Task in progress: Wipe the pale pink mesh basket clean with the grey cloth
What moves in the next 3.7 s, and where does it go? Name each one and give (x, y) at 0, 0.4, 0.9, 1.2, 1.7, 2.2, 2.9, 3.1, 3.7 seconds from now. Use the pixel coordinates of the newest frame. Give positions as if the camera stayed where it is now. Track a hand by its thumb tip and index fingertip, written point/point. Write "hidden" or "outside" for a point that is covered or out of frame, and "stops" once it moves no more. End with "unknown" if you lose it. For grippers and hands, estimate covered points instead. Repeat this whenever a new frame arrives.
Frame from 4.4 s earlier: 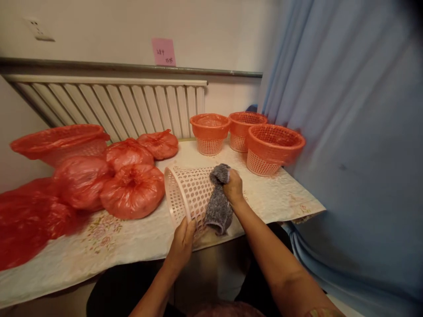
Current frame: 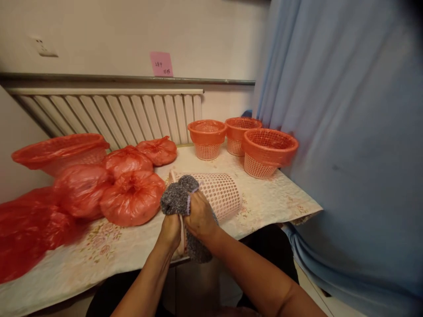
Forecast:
pale pink mesh basket: (206, 199) (200, 193) (197, 199) (195, 207) (195, 196) (192, 201) (197, 196) (196, 194) (192, 188)
grey cloth: (182, 201) (198, 209) (226, 196) (196, 185) (190, 204) (217, 201) (177, 212) (177, 209) (179, 200)
left hand: (180, 200)/(184, 196) (191, 213)/(195, 208) (193, 222)/(201, 221) (182, 218)/(192, 223) (180, 214)/(186, 217) (180, 213)/(187, 213) (175, 210)/(177, 207) (178, 216)/(184, 215) (188, 221)/(193, 218)
right hand: (186, 208)/(180, 196) (199, 190)/(194, 189) (229, 186)/(226, 184) (190, 187)/(182, 184) (191, 220)/(185, 219) (222, 185)/(218, 181) (181, 220)/(174, 200) (182, 218)/(176, 198) (182, 203)/(174, 194)

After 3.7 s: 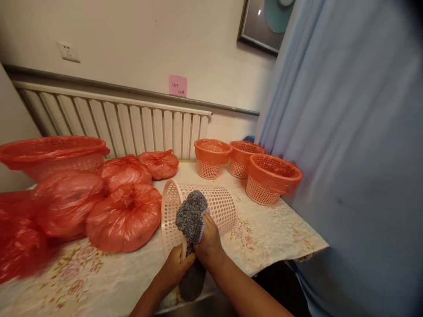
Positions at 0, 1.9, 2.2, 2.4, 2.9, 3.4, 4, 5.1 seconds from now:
pale pink mesh basket: (202, 210) hidden hidden hidden hidden (209, 228) (215, 226) (209, 228)
grey cloth: (192, 224) (175, 249) (177, 249) (181, 259) (205, 256) (240, 232) (192, 233) (239, 235)
right hand: (195, 228)/(188, 215) (174, 261)/(172, 243) (175, 264)/(172, 245) (179, 276)/(177, 256) (211, 255)/(207, 239) (247, 223)/(242, 219) (191, 249)/(180, 228) (246, 232)/(243, 222)

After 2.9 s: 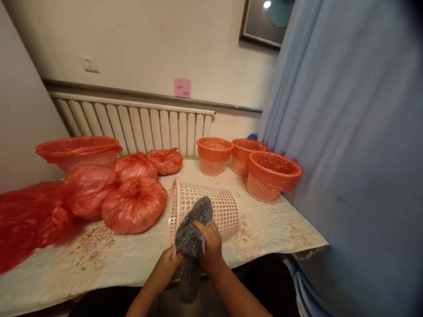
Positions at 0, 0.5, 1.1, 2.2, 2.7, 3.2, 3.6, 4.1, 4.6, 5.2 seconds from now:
grey cloth: (192, 236) (229, 221) (181, 216) (228, 223) (186, 232) (232, 224) (213, 209) (177, 213) (182, 211) (228, 214)
right hand: (197, 236)/(194, 222) (235, 214)/(231, 210) (179, 229)/(171, 211) (235, 221)/(233, 212) (192, 228)/(186, 217) (242, 213)/(238, 206) (212, 208)/(207, 200) (178, 228)/(168, 214) (182, 222)/(178, 207) (225, 219)/(222, 211)

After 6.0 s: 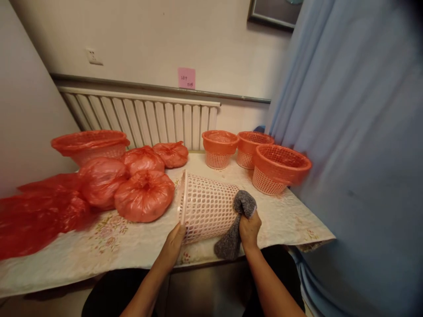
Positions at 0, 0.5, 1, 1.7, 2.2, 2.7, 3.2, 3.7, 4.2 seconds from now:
grey cloth: (238, 218) (198, 200) (187, 215) (232, 210) (196, 217) (231, 213) (187, 205) (187, 207) (227, 210)
left hand: (185, 223)/(194, 220) (185, 222)/(195, 218) (180, 233)/(185, 224) (186, 222)/(193, 221) (185, 225)/(192, 225) (185, 223)/(193, 219) (182, 223)/(189, 217) (181, 224)/(186, 230) (183, 220)/(189, 225)
right hand: (245, 213)/(242, 206) (193, 191)/(187, 184) (187, 231)/(179, 216) (240, 206)/(235, 198) (193, 230)/(190, 214) (235, 206)/(231, 201) (185, 210)/(174, 196) (185, 216)/(179, 201) (235, 205)/(230, 197)

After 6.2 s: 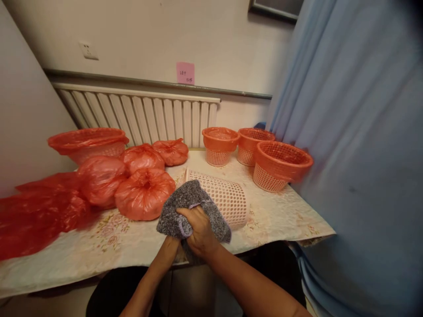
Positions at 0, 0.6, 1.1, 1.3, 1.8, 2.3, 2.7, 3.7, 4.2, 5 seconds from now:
grey cloth: (188, 211) (220, 212) (213, 208) (197, 218) (239, 213) (225, 206) (215, 219) (191, 199) (188, 211) (218, 210)
right hand: (185, 225)/(176, 213) (226, 211)/(222, 201) (211, 219)/(207, 206) (199, 231)/(193, 215) (247, 209)/(243, 202) (224, 217)/(222, 206) (222, 218)/(220, 205) (191, 200)/(175, 190) (180, 231)/(172, 222) (227, 201)/(224, 192)

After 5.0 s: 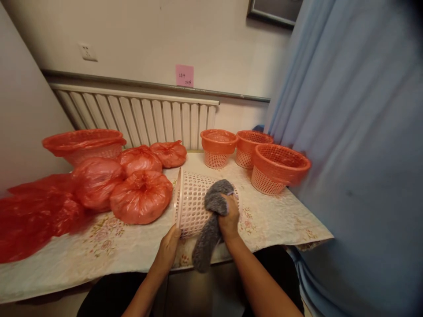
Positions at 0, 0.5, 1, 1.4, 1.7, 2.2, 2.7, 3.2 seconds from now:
pale pink mesh basket: (204, 203) (209, 201) (204, 206) (208, 204) (208, 203) (209, 202) (208, 205) (211, 210)
grey cloth: (214, 213) (194, 217) (231, 215) (241, 223) (242, 223) (246, 221) (229, 208) (190, 205)
left hand: (180, 226)/(187, 221) (180, 227)/(186, 225) (182, 222)/(185, 232) (181, 222)/(186, 233) (178, 219)/(184, 226) (180, 219)/(184, 229) (185, 212)/(192, 214) (184, 219)/(194, 218)
right hand: (223, 205)/(220, 195) (193, 229)/(190, 214) (238, 211)/(237, 201) (245, 214)/(245, 210) (245, 213)/(245, 211) (248, 210)/(249, 209) (228, 215)/(225, 203) (191, 198)/(184, 192)

